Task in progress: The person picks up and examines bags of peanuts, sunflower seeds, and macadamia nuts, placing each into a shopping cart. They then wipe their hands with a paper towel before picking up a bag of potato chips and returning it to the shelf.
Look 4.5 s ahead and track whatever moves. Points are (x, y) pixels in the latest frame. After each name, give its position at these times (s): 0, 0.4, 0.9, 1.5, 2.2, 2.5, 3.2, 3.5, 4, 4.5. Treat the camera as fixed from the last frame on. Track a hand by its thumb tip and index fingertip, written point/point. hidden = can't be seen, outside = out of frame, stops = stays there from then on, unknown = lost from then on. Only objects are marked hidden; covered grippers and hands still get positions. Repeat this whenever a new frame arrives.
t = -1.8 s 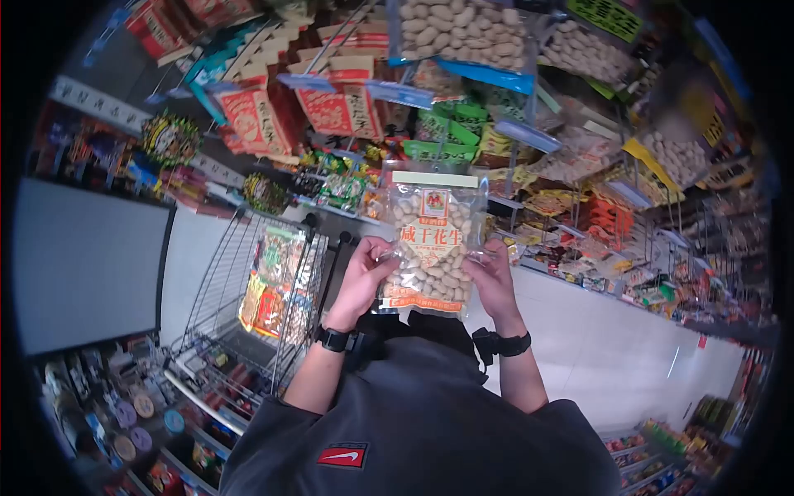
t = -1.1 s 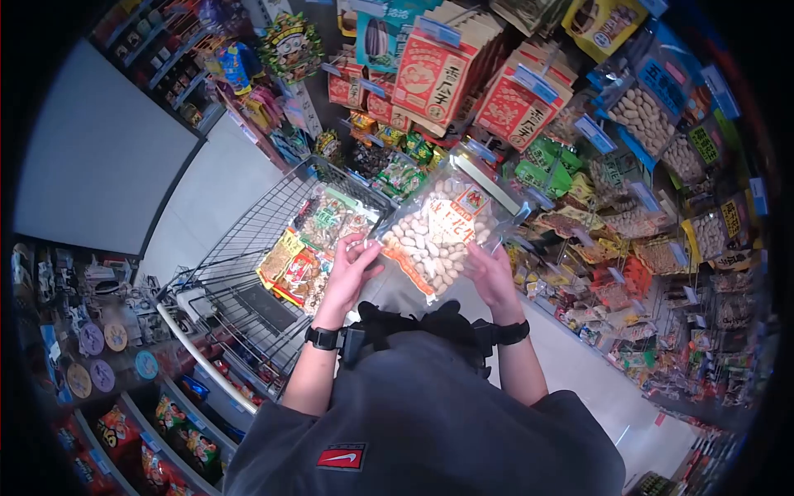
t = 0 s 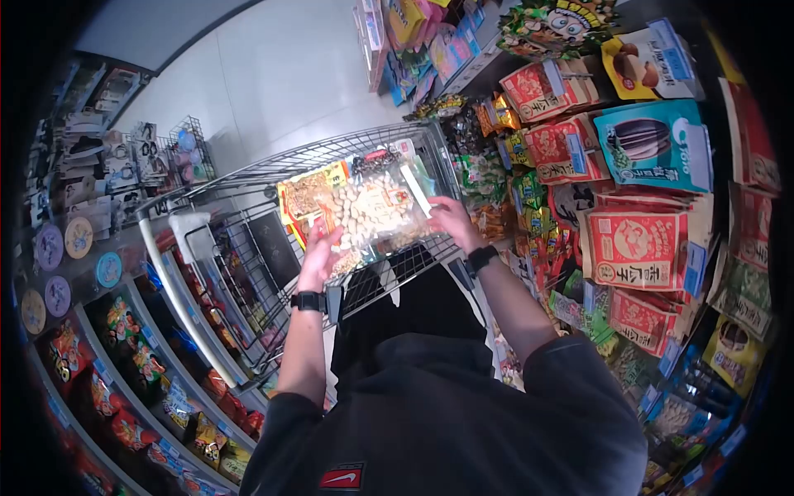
clear bag of peanuts with orange label: (376, 206) (388, 170) stops
red and tan sunflower seed bag: (641, 322) (641, 322) (641, 322) (641, 322) (641, 322) (641, 322) (636, 330) (630, 350) (603, 367) (597, 373)
left hand: (340, 231)/(329, 219) (359, 189)/(347, 181) (366, 201)/(345, 191) (394, 314)/(395, 294) (521, 360)/(529, 335) (600, 360)/(617, 333) (613, 352)/(630, 327) (611, 364)/(626, 336) (588, 387)/(597, 361) (586, 384)/(597, 356)
right hand: (432, 211)/(428, 201) (420, 178)/(432, 164) (415, 196)/(431, 182) (430, 290)/(430, 282) (545, 365)/(545, 353) (605, 370)/(614, 355) (614, 358)/(626, 352) (604, 390)/(614, 371) (586, 398)/(593, 377) (586, 402)/(592, 380)

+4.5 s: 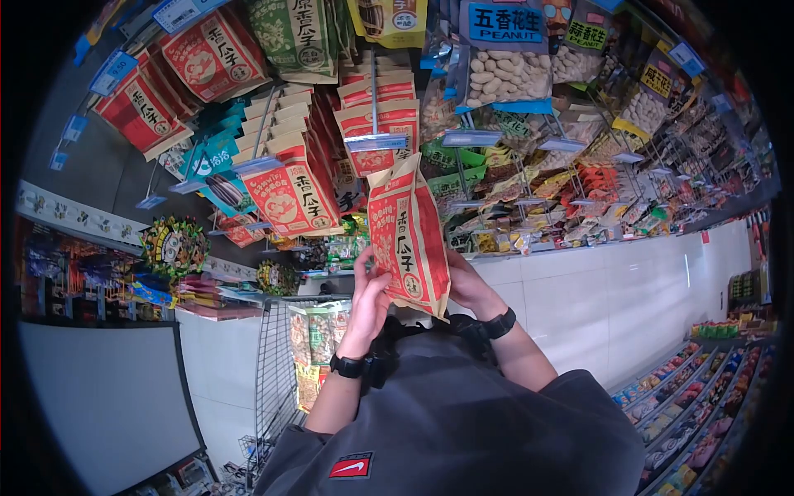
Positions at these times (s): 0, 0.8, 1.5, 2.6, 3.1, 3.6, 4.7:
left hand: (384, 275)/(375, 248) (382, 270)/(376, 249) (389, 273)/(384, 258) (414, 313)/(392, 254) (411, 289)/(394, 250) (374, 258)/(372, 245) (399, 290)/(384, 250)
right hand: (432, 262)/(414, 247) (428, 260)/(419, 242) (433, 271)/(427, 244) (430, 274)/(416, 236) (429, 261)/(426, 228) (438, 250)/(435, 219) (441, 262)/(442, 226)

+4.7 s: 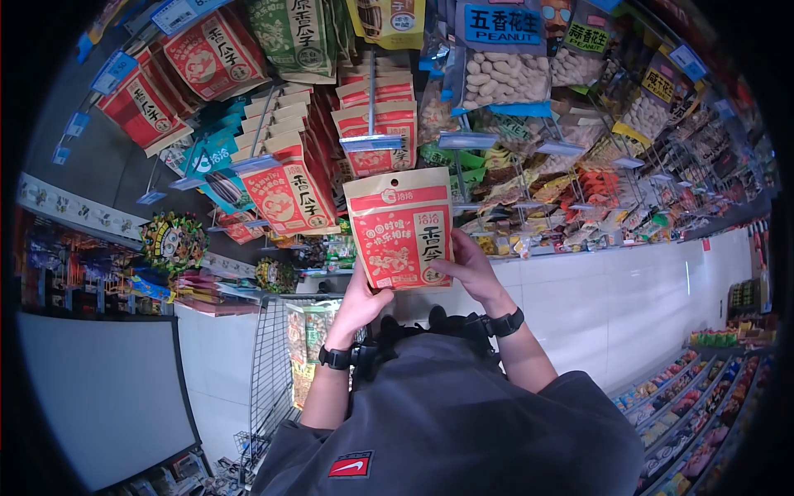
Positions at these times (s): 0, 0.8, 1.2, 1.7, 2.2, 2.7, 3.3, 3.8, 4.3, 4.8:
red and tan sunflower seed bag: (402, 232) (396, 246) (401, 239) (398, 247) (408, 245) (403, 235) (428, 256) (398, 310) (337, 372) (283, 445)
left hand: (392, 291)/(378, 251) (388, 289)/(386, 268) (380, 288)/(357, 238) (341, 267)/(353, 240) (369, 269)/(377, 254) (393, 270)/(393, 255) (436, 284)/(424, 268) (401, 335)/(391, 322) (326, 421)/(319, 405) (290, 479)/(281, 466)
right hand: (435, 264)/(436, 227) (438, 268)/(440, 225) (439, 251)/(446, 210) (451, 235)/(433, 229) (447, 245)/(440, 222) (446, 269)/(445, 218) (448, 263)/(445, 238) (406, 290)/(396, 279) (348, 363)/(341, 351) (282, 446)/(273, 435)

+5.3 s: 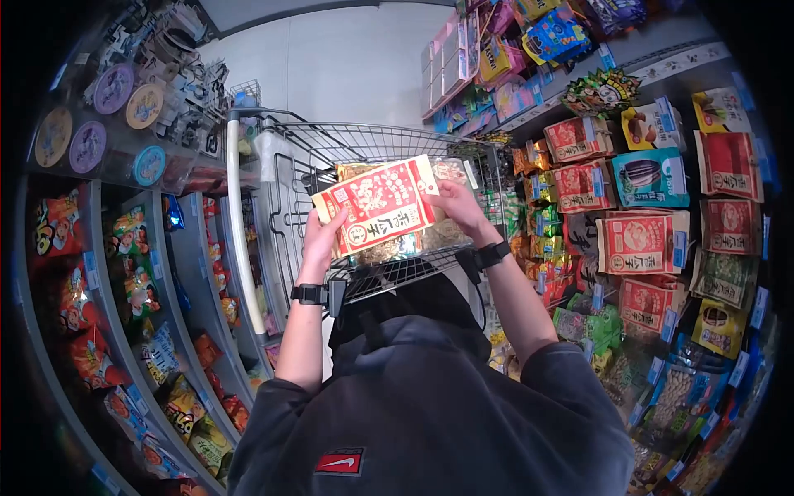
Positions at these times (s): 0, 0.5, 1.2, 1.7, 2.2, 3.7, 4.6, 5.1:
red and tan sunflower seed bag: (378, 205) (380, 250) (379, 250) (370, 240) stops
wire shopping cart: (360, 217) (360, 217) (360, 217) (360, 217) (360, 217) (379, 206) (338, 180) (332, 162)
left hand: (343, 211)/(338, 202) (349, 241)/(345, 236) (367, 251)/(356, 244) (396, 257)/(397, 245) (390, 287)/(397, 283) (412, 286)/(386, 278) (363, 252)/(337, 250) (368, 226)/(341, 229)
right hand: (426, 194)/(420, 188) (410, 238)/(416, 233) (400, 247)/(405, 239) (413, 231)/(413, 231) (452, 270)/(444, 263) (444, 299)/(455, 271) (411, 242)/(426, 239) (416, 212)/(428, 204)

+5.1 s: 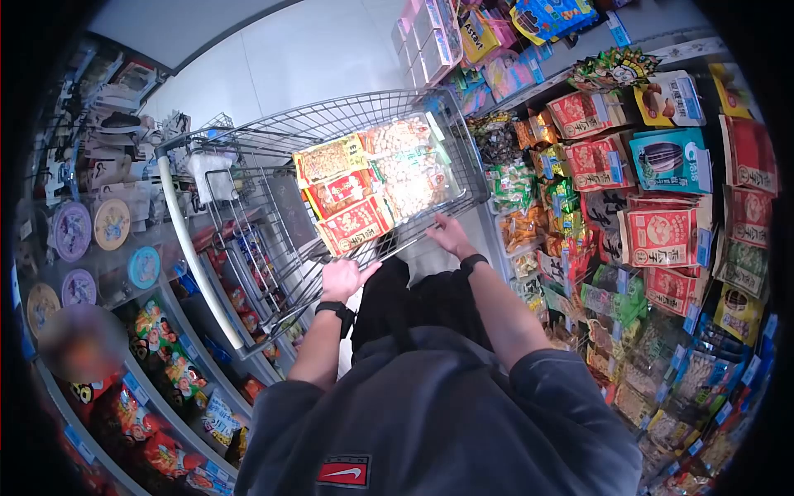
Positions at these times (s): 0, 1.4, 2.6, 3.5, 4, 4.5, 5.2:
larger red and tan sunflower seed bag: (664, 237) (664, 237) (651, 261) (649, 271) (639, 282) (656, 277) (657, 277)
wire shopping cart: (323, 205) (366, 175) (657, 247) stops
left hand: (378, 266)/(352, 272) (409, 221)/(395, 203) (644, 263)/(642, 245) (640, 272)/(636, 244) (647, 280)/(636, 254) (652, 292)/(654, 269) (656, 263)/(648, 244)
right hand: (425, 231)/(436, 215) (569, 294)/(564, 282) (642, 289)/(639, 276) (645, 306)/(641, 289) (633, 294)/(627, 272) (639, 300)/(634, 278) (644, 306)/(644, 286)

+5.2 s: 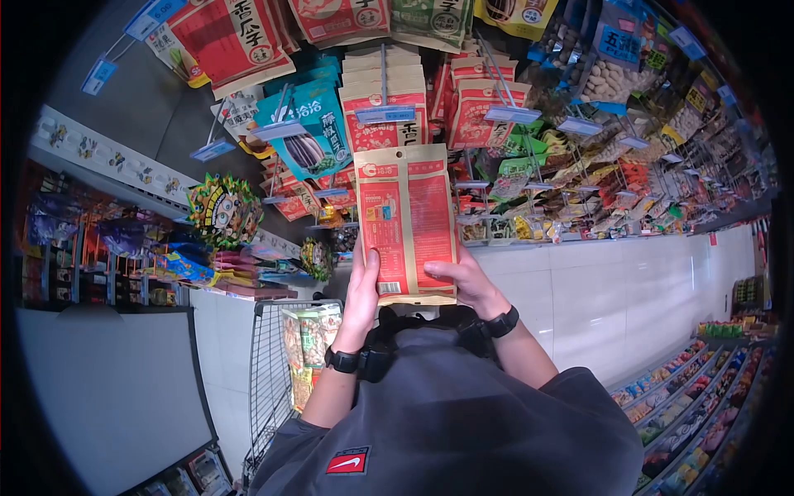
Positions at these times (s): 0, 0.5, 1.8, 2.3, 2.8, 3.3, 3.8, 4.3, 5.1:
larger red and tan sunflower seed bag: (407, 224) (408, 223) (410, 230) (404, 221) (400, 214) (403, 221) (402, 243) (407, 254) (406, 263)
left hand: (373, 250)/(369, 231) (398, 263)/(371, 231) (415, 276)/(396, 239) (375, 253)/(358, 224) (363, 246)/(357, 223) (371, 248)/(369, 228) (382, 266)/(376, 241) (380, 271)/(377, 248) (349, 251)/(373, 245)
right hand: (430, 267)/(423, 236) (434, 266)/(426, 234) (431, 246)/(430, 232) (439, 242)/(437, 215) (434, 254)/(435, 218) (438, 245)/(430, 228) (438, 257)/(433, 226) (438, 262)/(429, 233) (454, 230)/(435, 224)

